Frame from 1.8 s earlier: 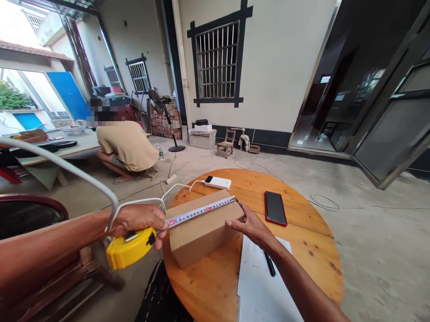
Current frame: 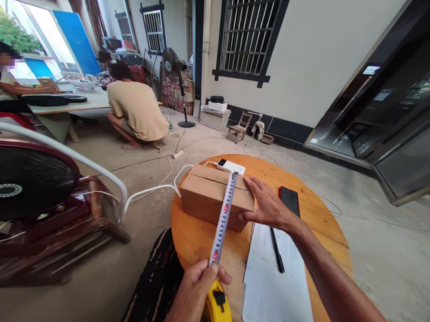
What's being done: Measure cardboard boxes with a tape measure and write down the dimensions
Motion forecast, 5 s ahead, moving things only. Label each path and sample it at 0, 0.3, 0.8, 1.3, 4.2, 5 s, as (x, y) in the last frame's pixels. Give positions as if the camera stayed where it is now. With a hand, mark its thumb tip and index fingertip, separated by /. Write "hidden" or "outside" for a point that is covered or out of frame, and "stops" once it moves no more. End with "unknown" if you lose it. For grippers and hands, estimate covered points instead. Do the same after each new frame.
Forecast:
yellow tape measure: (218, 303) (217, 301) (214, 309) (205, 320) hidden outside
brown cardboard box: (216, 198) (217, 197) (219, 199) (222, 207) (228, 176) (228, 176)
black pen: (277, 250) (277, 250) (277, 250) (277, 250) (277, 250) (336, 270)
left hand: (221, 260)/(224, 279) (219, 258)/(224, 277) (218, 268)/(221, 289) (213, 278)/(215, 301) unknown
right hand: (240, 216)/(241, 179) (240, 208)/(243, 177) (256, 190)/(251, 181) (260, 198)/(257, 184) (280, 223)/(271, 220) (334, 267)/(323, 261)

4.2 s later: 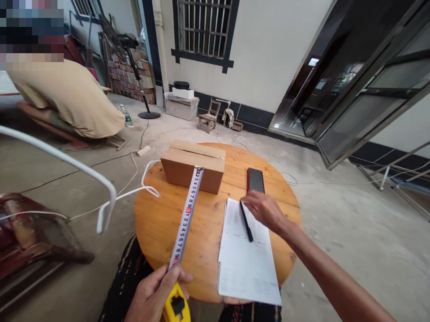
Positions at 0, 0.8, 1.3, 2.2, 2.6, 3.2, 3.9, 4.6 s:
yellow tape measure: hidden (219, 295) (221, 285) (226, 273) stops
black pen: (246, 221) (290, 226) (271, 236) (262, 227) (260, 231) stops
right hand: (245, 200)/(238, 199) (286, 225)/(279, 223) (254, 226)/(252, 227) (245, 221)/(244, 225) (243, 224)/(241, 228) stops

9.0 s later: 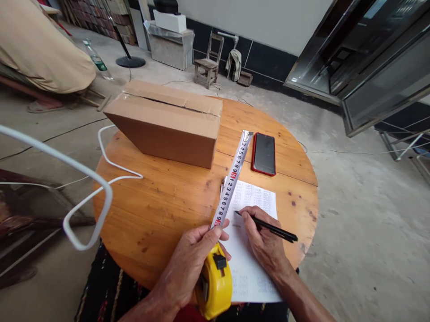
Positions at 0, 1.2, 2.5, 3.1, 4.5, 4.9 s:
black pen: (267, 226) (271, 226) (275, 225) (271, 224) (280, 215) (282, 243)
right hand: (245, 214)/(239, 218) (248, 213)/(242, 217) (252, 213)/(247, 216) (248, 213)/(243, 217) (262, 202)/(259, 192) (270, 230)/(266, 213)

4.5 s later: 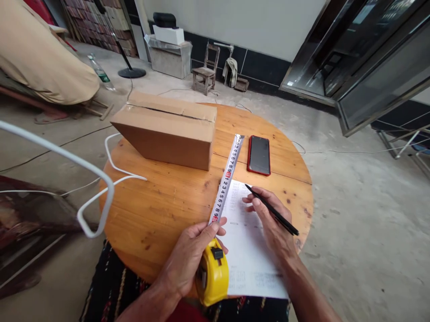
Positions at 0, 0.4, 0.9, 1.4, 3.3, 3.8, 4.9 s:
yellow tape measure: (213, 273) (214, 272) (203, 290) (196, 298) (96, 289) outside outside
brown cardboard box: (166, 131) (166, 131) (166, 131) (166, 131) (145, 145) (134, 185) (118, 198)
black pen: (272, 210) (275, 237) (273, 230) (269, 225) stops
left hand: (219, 220)/(224, 230) (221, 222)/(225, 230) (213, 232)/(218, 240) (208, 241)/(214, 246) (92, 247)/(126, 245) (77, 291)/(119, 267) (51, 271)/(49, 290)
right hand: (255, 199)/(253, 190) (265, 226)/(261, 209) (269, 222)/(259, 207) (278, 235)/(272, 217) (194, 173)/(181, 116) (196, 210)/(178, 160) (186, 227)/(194, 159)

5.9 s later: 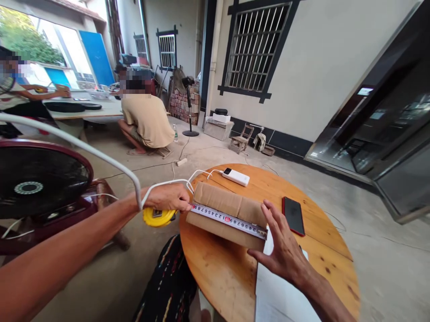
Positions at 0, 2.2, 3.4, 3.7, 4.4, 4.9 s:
yellow tape measure: (160, 216) (181, 292) (206, 310) (212, 315) (268, 300) (269, 283)
brown cardboard box: (228, 217) (223, 218) (235, 181) stops
black pen: (306, 262) (306, 262) (306, 262) (315, 270) (363, 287) (319, 264)
left hand: (191, 209)/(182, 216) (193, 264)/(194, 278) unknown
right hand: (254, 245)/(263, 207) (262, 210)/(258, 198) (292, 222)/(286, 219) (320, 285)/(301, 277) (337, 288)/(327, 277) (304, 266)/(299, 263)

